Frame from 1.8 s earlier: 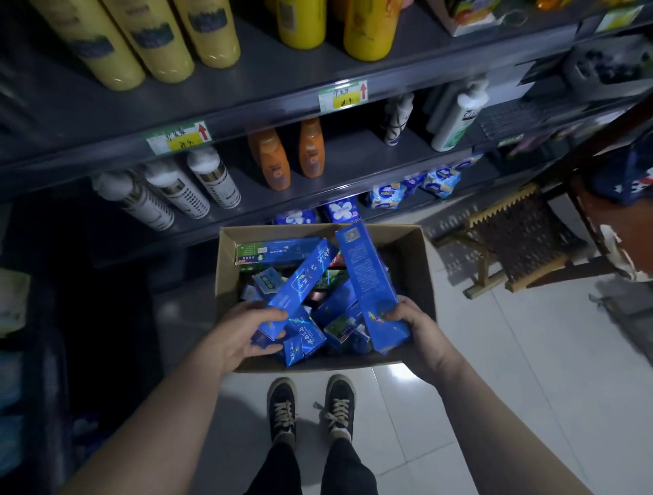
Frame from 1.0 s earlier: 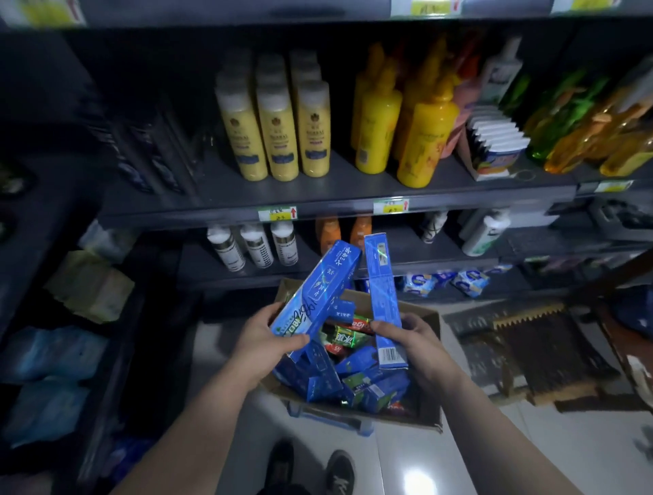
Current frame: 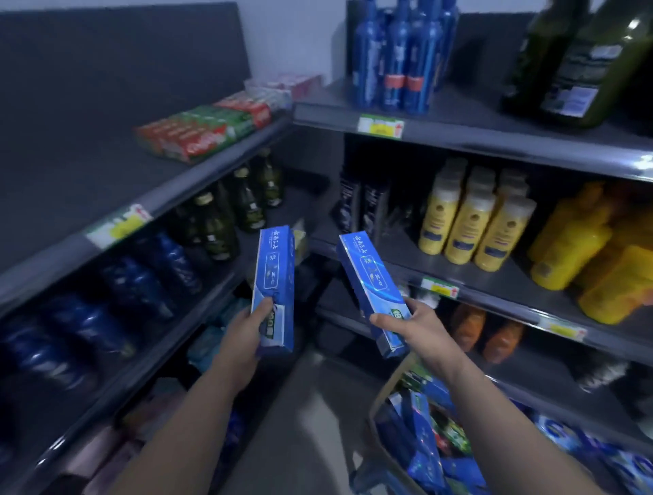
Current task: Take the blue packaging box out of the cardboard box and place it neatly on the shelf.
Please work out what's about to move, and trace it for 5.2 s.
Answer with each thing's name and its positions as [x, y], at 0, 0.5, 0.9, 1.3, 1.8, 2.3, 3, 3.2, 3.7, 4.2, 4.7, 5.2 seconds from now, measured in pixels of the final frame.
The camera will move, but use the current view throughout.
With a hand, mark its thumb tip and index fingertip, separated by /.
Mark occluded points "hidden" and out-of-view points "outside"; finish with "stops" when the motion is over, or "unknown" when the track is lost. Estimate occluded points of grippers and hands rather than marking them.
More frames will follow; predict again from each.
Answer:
shiny blue toothpaste box: [274, 289] [62, 285] outside outside hidden outside outside outside outside outside outside outside
shiny blue toothpaste box: [374, 293] [135, 258] outside outside outside outside outside outside outside outside outside outside
left hand: [273, 300]/[282, 302] outside/[31, 285] outside outside unknown
right hand: [370, 320]/[378, 305] [161, 291]/[176, 269] outside/[8, 267] outside outside outside outside outside outside outside outside outside

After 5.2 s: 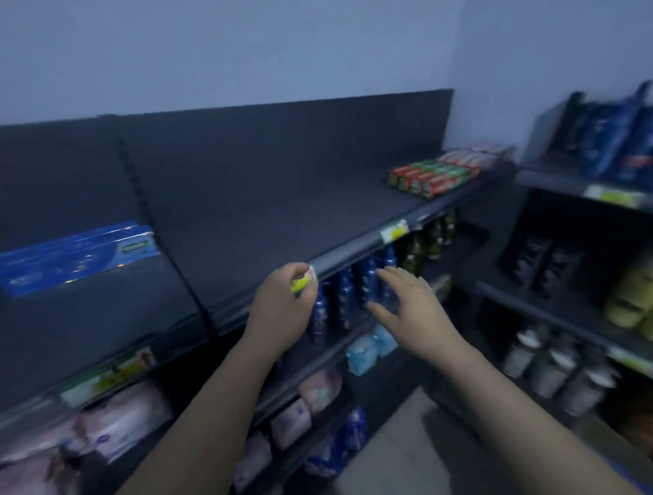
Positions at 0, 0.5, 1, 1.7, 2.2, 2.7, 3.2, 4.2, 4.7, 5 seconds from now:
shiny blue toothpaste box: hidden hidden outside outside [586, 493] outside [633, 466] outside outside outside
left hand: [312, 277]/[306, 264] [610, 413]/[595, 398] [630, 475]/[623, 471] [589, 486]/[588, 486] outside outside [597, 440]/[619, 456] outside outside outside
right hand: [367, 300]/[375, 264] outside outside outside outside outside outside outside outside outside

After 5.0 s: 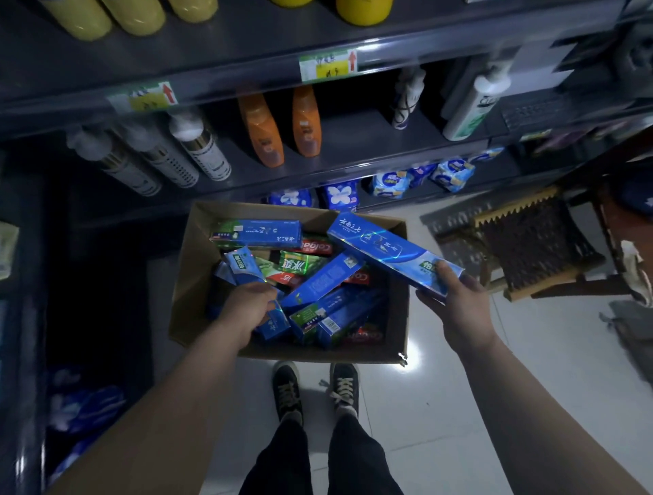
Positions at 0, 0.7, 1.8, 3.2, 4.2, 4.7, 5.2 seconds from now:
shiny blue toothpaste box: [395, 254] [371, 274] [253, 225] hidden hidden hidden hidden
shiny blue toothpaste box: [255, 290] [257, 293] [135, 253] hidden hidden hidden hidden
left hand: [275, 290]/[278, 291] [269, 314]/[262, 317] [58, 239]/[79, 253] unknown
right hand: [437, 264]/[433, 268] [411, 279]/[408, 282] [331, 222]/[330, 213] unknown

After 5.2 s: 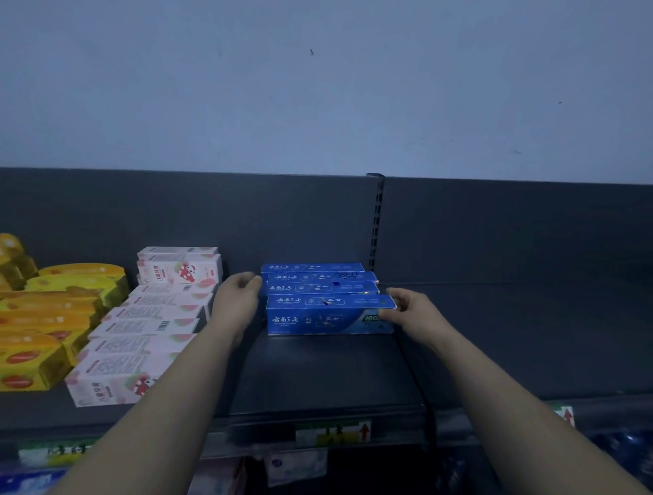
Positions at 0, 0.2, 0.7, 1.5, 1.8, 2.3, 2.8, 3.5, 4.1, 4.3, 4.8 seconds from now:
left hand: [257, 278]/[264, 278] [260, 288]/[257, 282] [360, 332]/[363, 322] unknown
right hand: [380, 312]/[384, 290] [373, 316]/[381, 292] [452, 386]/[471, 346] unknown

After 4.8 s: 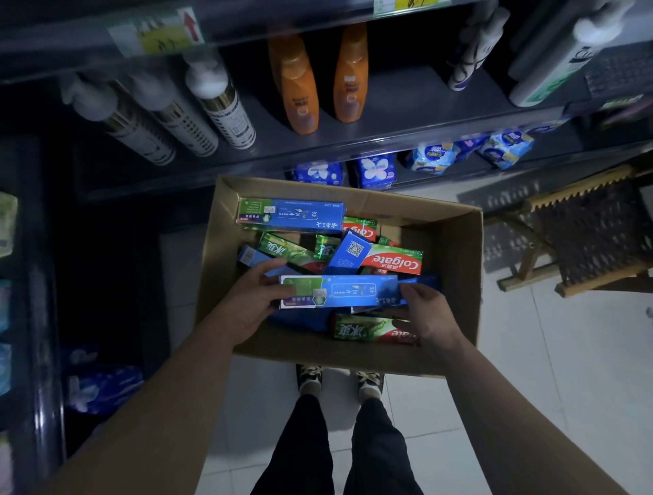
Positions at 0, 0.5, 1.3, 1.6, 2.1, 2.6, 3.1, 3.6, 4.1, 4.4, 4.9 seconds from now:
blue toothpaste box with green end: [340, 291] [335, 301] [297, 265] [290, 263] [281, 267] [226, 228] outside hidden hidden hidden hidden
blue toothpaste box with green end: [408, 287] [408, 287] [387, 294] [388, 295] [372, 285] [390, 270] hidden hidden hidden hidden hidden
left hand: [294, 290]/[292, 264] [318, 311]/[318, 294] [297, 282]/[292, 271] [289, 279]/[289, 267] [281, 285]/[276, 262] [196, 212]/[194, 209] unknown
right hand: [402, 287]/[393, 291] [390, 271]/[381, 259] [379, 300]/[372, 270] [375, 300]/[368, 278] [371, 303]/[367, 272] [422, 199]/[404, 214] unknown

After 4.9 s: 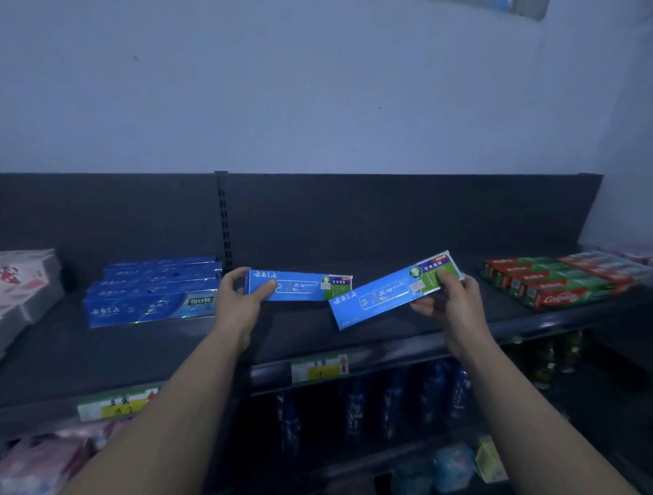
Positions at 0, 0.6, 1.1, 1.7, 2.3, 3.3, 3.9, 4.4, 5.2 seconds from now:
blue toothpaste box with green end: [300, 286] [287, 265] [279, 260] [286, 257] [286, 257] hidden hidden hidden hidden
blue toothpaste box with green end: [395, 290] [344, 252] [316, 258] [306, 265] [303, 273] hidden hidden hidden hidden
left hand: [275, 281]/[254, 270] [267, 266]/[244, 259] [251, 258]/[242, 256] [263, 256]/[254, 251] [359, 316]/[356, 304] outside outside outside outside
right hand: [436, 270]/[441, 272] [369, 242]/[371, 240] [342, 255]/[340, 253] [340, 267]/[349, 253] [424, 343]/[438, 314] unknown

